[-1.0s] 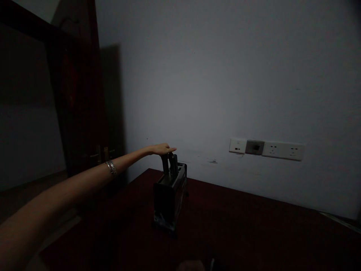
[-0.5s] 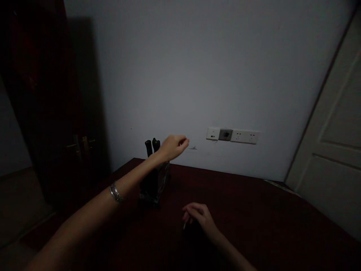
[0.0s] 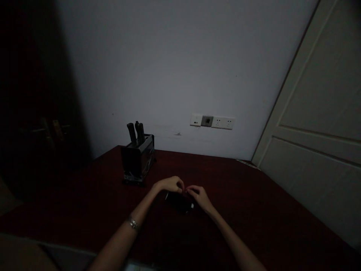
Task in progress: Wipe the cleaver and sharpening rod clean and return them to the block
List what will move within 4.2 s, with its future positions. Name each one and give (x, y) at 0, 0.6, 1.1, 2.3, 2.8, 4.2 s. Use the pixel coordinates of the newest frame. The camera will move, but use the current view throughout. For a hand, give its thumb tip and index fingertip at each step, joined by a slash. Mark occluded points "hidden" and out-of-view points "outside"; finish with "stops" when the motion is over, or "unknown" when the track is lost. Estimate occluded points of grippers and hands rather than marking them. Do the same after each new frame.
black cloth with white edge: (180, 202) (183, 192) (176, 190) (179, 192) (181, 187) (305, 238)
left hand: (180, 194)/(184, 194) (178, 194)/(178, 187) (173, 187)/(175, 181) (172, 185)/(171, 186) (170, 183)/(170, 181) (277, 228)/(283, 224)
right hand: (187, 190)/(185, 192) (185, 188)/(183, 195) (181, 192)/(182, 189) (190, 185)/(192, 182) (191, 185)/(195, 182) (308, 224)/(308, 222)

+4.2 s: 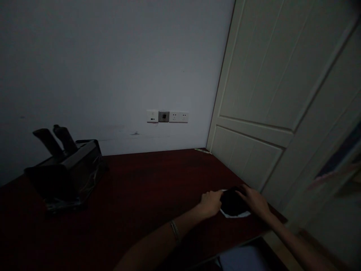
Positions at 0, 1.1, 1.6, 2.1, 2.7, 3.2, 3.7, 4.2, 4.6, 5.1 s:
black knife block with knives: (68, 173) (68, 173) (69, 178) (140, 156) (202, 158) (205, 159) stops
left hand: (219, 202)/(223, 197) (30, 155)/(43, 158) (45, 156)/(73, 157) (126, 137)/(138, 134) (190, 140)/(204, 142) unknown
right hand: (237, 190)/(238, 188) (85, 155)/(91, 150) (87, 153)/(93, 150) (148, 137)/(145, 135) (206, 141)/(200, 144) unknown

